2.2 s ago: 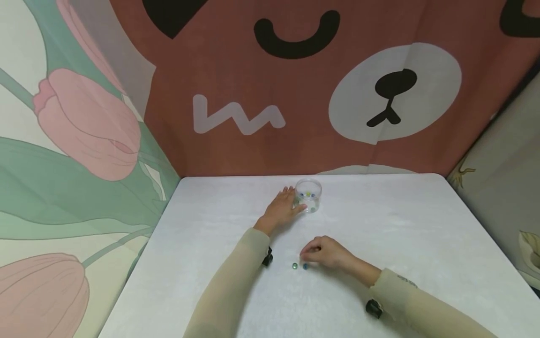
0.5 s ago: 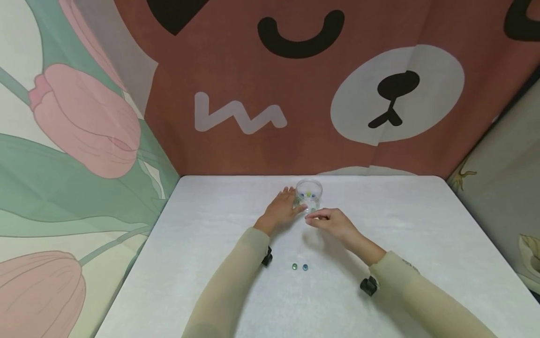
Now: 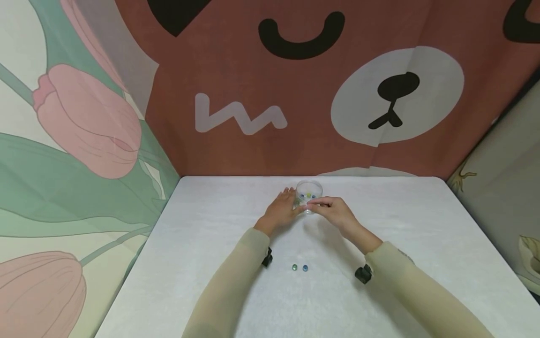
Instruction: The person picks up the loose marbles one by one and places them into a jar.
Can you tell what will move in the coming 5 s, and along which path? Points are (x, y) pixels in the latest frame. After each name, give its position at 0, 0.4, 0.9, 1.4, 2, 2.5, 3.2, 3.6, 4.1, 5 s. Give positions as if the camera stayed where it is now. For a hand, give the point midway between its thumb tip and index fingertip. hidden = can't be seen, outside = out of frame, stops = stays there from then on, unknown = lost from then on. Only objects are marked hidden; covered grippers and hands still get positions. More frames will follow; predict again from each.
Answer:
pale clear marble: (308, 206) (309, 195) (312, 188) (312, 189) hidden hidden hidden hidden hidden hidden
right hand: (310, 205) (313, 194) (315, 188) (315, 187) (314, 186) (313, 193) (312, 215) (310, 237) (308, 253) (307, 269)

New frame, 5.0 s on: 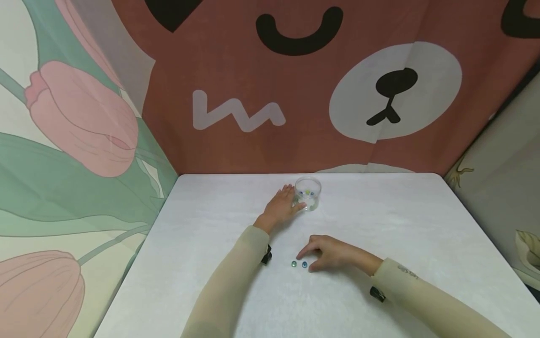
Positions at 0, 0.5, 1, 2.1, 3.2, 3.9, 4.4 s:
blue glass marble: (305, 264) (305, 265) (305, 255) (317, 200) (315, 189) hidden hidden
right hand: (307, 266) (307, 266) (307, 256) (319, 200) (317, 188) (317, 187) (313, 194)

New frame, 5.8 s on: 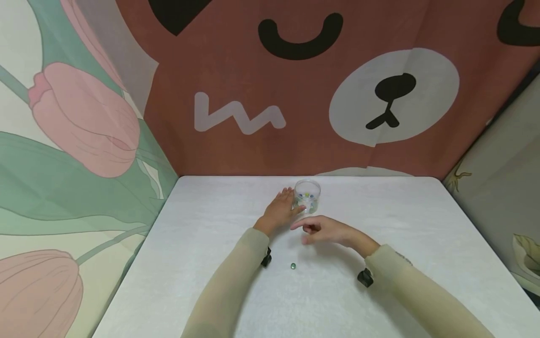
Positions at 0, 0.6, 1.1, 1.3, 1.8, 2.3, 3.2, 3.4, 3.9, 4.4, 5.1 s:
green glass marble: (293, 266) (293, 266) (293, 266) (293, 266) (293, 266) (292, 265) (293, 262) (293, 259) (295, 243) (299, 223) (307, 202)
right hand: (299, 236) (296, 257) (295, 265) (294, 266) (294, 268) (296, 267) (296, 262) (297, 259) (298, 245) (301, 225) (308, 203)

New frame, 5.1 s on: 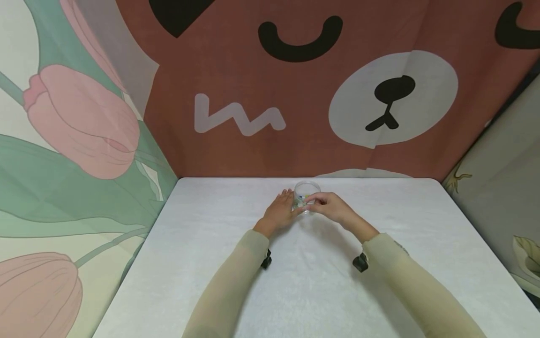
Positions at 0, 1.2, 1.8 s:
right hand: (308, 205) (312, 194) (313, 191)

